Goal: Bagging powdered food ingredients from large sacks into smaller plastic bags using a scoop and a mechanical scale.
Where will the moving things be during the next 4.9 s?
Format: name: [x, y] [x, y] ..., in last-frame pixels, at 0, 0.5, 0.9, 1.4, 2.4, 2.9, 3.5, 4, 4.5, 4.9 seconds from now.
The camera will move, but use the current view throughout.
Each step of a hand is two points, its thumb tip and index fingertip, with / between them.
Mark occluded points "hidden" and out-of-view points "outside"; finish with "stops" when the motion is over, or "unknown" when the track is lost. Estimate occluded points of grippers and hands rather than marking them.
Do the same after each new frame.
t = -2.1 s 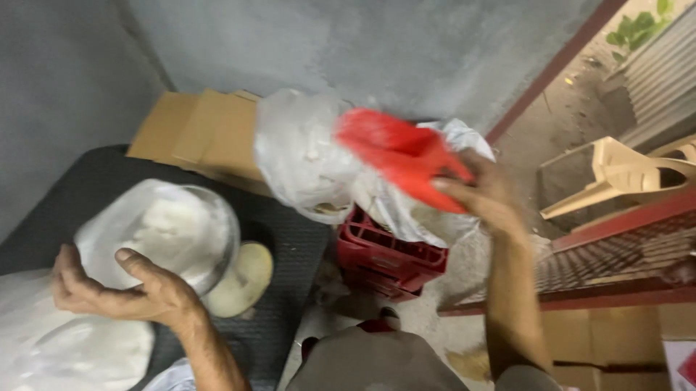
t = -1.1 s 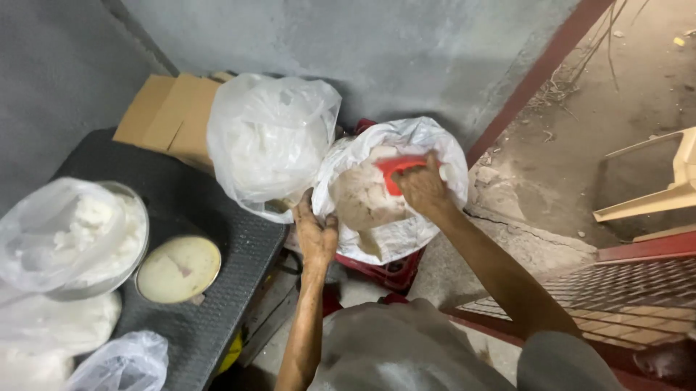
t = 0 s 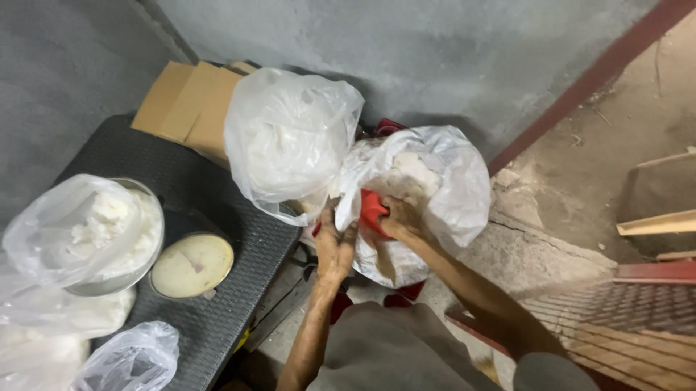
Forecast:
red plastic scoop: [372, 212] [379, 196] [387, 186] [376, 200] [397, 189] [397, 175] [333, 171] [157, 198] [31, 226] outside
white woven sack of powder: [411, 201] [406, 201] [406, 204] [413, 202] [395, 196] [395, 192] [355, 211] [351, 187] stops
left hand: [353, 224]/[332, 197] [348, 224]/[327, 198] [350, 227]/[333, 201] [352, 223]/[335, 198] [314, 190]/[305, 170] [331, 192]/[315, 172] [263, 214]/[254, 194] [25, 263]/outside [19, 245]/[34, 229] [25, 244]/[36, 225]
right hand: [381, 218]/[381, 203] [389, 204]/[392, 193] [402, 196]/[395, 187] [380, 210]/[380, 197] [416, 212]/[419, 201] [417, 195]/[424, 180] [359, 194]/[368, 178] [191, 200]/[193, 186] [45, 213]/[34, 225] [23, 213]/[23, 222]

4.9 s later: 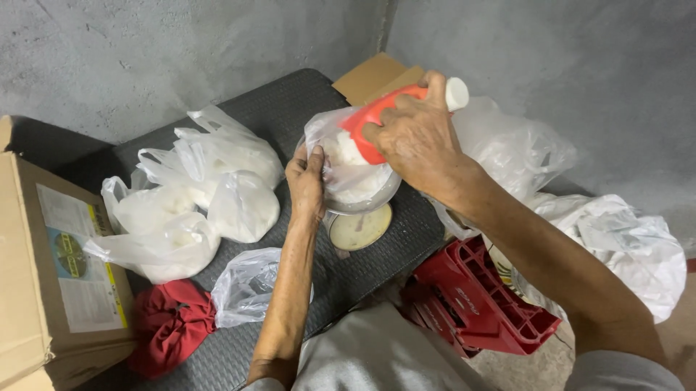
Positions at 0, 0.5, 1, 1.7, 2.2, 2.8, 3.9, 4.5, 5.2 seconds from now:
red plastic scoop: [372, 123] [379, 129] [585, 181] [600, 260] [570, 259] [558, 285] [532, 283] [539, 271] [614, 285]
clear plastic bag of white powder: [348, 163] [351, 162] [345, 155] [375, 173] stops
white woven sack of powder: [609, 250] [609, 250] [609, 250] [634, 297] [621, 296] [624, 299] [612, 288] [623, 286] [636, 292]
left hand: [318, 148]/[324, 138] [320, 153]/[314, 136] [351, 161]/[309, 140] [558, 291]/[541, 249] [547, 290]/[536, 253] [542, 292]/[533, 253] [542, 292]/[536, 258] [553, 293]/[544, 254] [578, 246]/[592, 223]
right hand: [387, 133]/[380, 139] [410, 124]/[389, 129] [626, 219]/[640, 209] [612, 277]/[606, 268] [580, 282]/[576, 271] [573, 298]/[572, 285] [549, 297]/[545, 275] [542, 279]/[547, 268] [629, 316]/[636, 311]

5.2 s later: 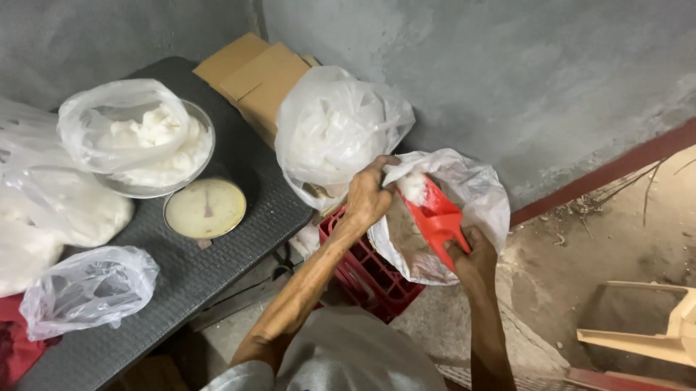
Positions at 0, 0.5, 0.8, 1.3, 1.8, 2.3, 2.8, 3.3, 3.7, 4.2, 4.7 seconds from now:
red plastic scoop: [435, 217] [435, 197] [390, 174] [281, 126] [154, 99] [133, 89] [119, 85] [131, 88] [139, 91] [134, 92] [153, 102]
clear plastic bag of white powder: [133, 133] [133, 133] [133, 133] [133, 133] [156, 131] [149, 129] [152, 131] [154, 130] [159, 133] [170, 134] [163, 124]
white woven sack of powder: [440, 217] [434, 207] [428, 207] [438, 194] stops
left hand: [383, 184]/[392, 160] [361, 177]/[351, 160] [357, 180]/[349, 167] [171, 160]/[149, 141] [124, 127]/[125, 115] [115, 122]/[125, 110] [116, 123]/[119, 108] [119, 128]/[129, 118] [151, 135]/[157, 109] [145, 148]/[157, 131] [132, 137]/[136, 112]
right hand: [448, 242]/[453, 236] [452, 225]/[459, 217] [412, 198]/[418, 186] [313, 143]/[317, 129] [188, 101]/[170, 88] [145, 88]/[145, 97] [132, 90]/[133, 100] [155, 91]/[147, 98] [165, 74]/[140, 75] [160, 71]/[140, 73] [189, 82]/[158, 82]

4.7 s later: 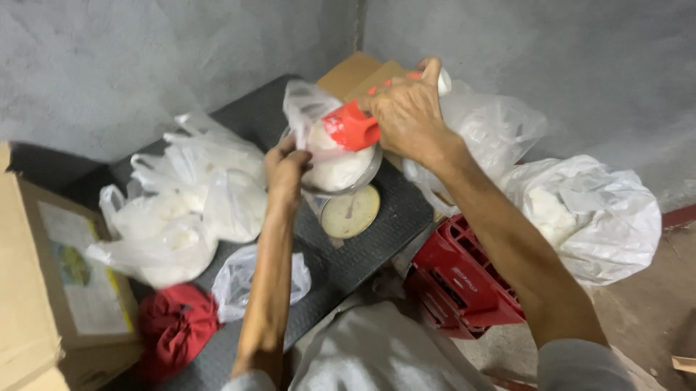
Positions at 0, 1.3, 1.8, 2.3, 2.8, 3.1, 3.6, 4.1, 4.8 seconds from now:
red plastic scoop: [353, 125] [586, 242] [535, 224] [533, 223] [509, 217] [522, 221] [607, 231] [548, 186] [354, 117]
white woven sack of powder: [582, 217] [582, 217] [593, 241] [586, 238] [584, 239] [600, 243] [589, 232] [559, 243] [581, 225]
left hand: [306, 154]/[307, 130] [493, 219]/[478, 195] [547, 252]/[524, 220] [539, 251]/[525, 213] [534, 250]/[519, 215] [548, 245]/[521, 215] [523, 223]/[499, 200] [476, 222]/[464, 200] [299, 154]/[276, 148]
right hand: [391, 107]/[361, 107] [622, 257]/[605, 238] [561, 233]/[555, 220] [555, 243]/[554, 220] [532, 229]/[533, 215] [542, 233]/[544, 213] [641, 253]/[645, 231] [587, 199]/[585, 182] [386, 111]/[371, 106]

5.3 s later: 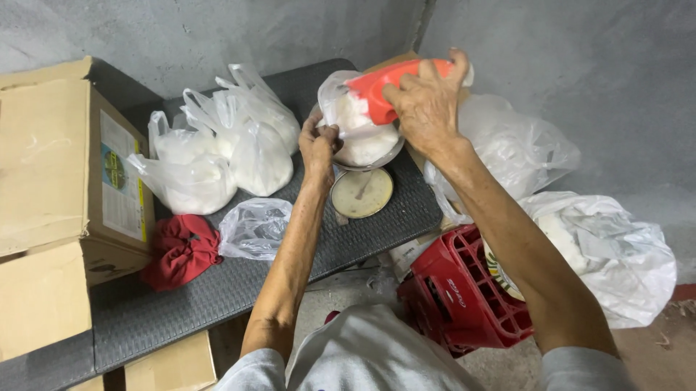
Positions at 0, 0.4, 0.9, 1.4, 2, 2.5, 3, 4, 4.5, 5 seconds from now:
red plastic scoop: [383, 89] [388, 89] [394, 102] [416, 108] [496, 154] [626, 291] [574, 259] stops
clear plastic bag of white powder: [355, 122] [352, 121] [349, 125] [353, 117] [366, 130] [366, 130] [366, 130] [366, 130] [382, 129] [382, 128]
white woven sack of powder: [593, 255] [593, 255] [593, 255] [593, 255] [593, 255] [596, 284] [599, 253] stops
left hand: [334, 126]/[325, 113] [315, 109]/[299, 99] [338, 79]/[319, 69] [339, 54]/[339, 61] [318, 101]/[291, 81] [551, 253]/[555, 240] [594, 262]/[542, 261] [418, 150]/[391, 123] [354, 112]/[356, 111] [365, 108]/[356, 102]
right hand: [400, 92]/[390, 96] [403, 95]/[393, 98] [425, 121]/[426, 107] [446, 133]/[456, 123] [535, 194]/[546, 185] [673, 313]/[685, 297] [653, 266]/[625, 255] [528, 150]/[522, 133] [403, 114]/[408, 108] [408, 102]/[402, 104]

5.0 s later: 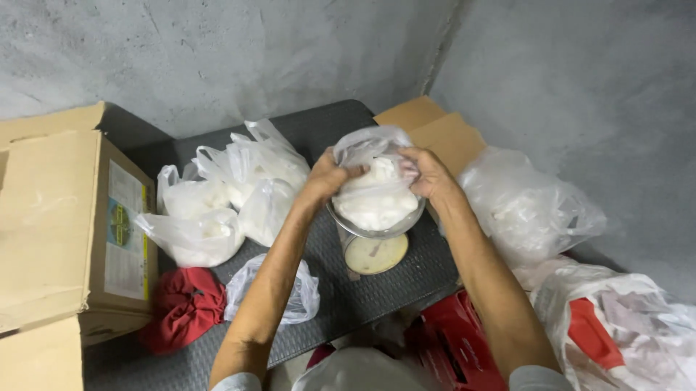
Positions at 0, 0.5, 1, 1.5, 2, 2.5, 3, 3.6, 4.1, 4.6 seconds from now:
clear plastic bag of white powder: [374, 180] [363, 188] [373, 186] [360, 184] [365, 170] [361, 167] [362, 148] [361, 132] [364, 116] [352, 108]
left hand: [356, 160]/[347, 152] [323, 158]/[338, 154] [357, 176]/[341, 170] [325, 151]/[324, 150] [333, 145]/[343, 146] [325, 130]/[328, 132] [321, 78]/[319, 83] [305, 12]/outside outside [312, 155]/[267, 60]
right hand: [403, 149]/[397, 150] [391, 172]/[391, 167] [402, 148]/[395, 149] [392, 148]/[385, 152] [409, 134]/[401, 133] [408, 125]/[403, 129] [424, 80]/[413, 82] [442, 24]/[441, 26] outside outside

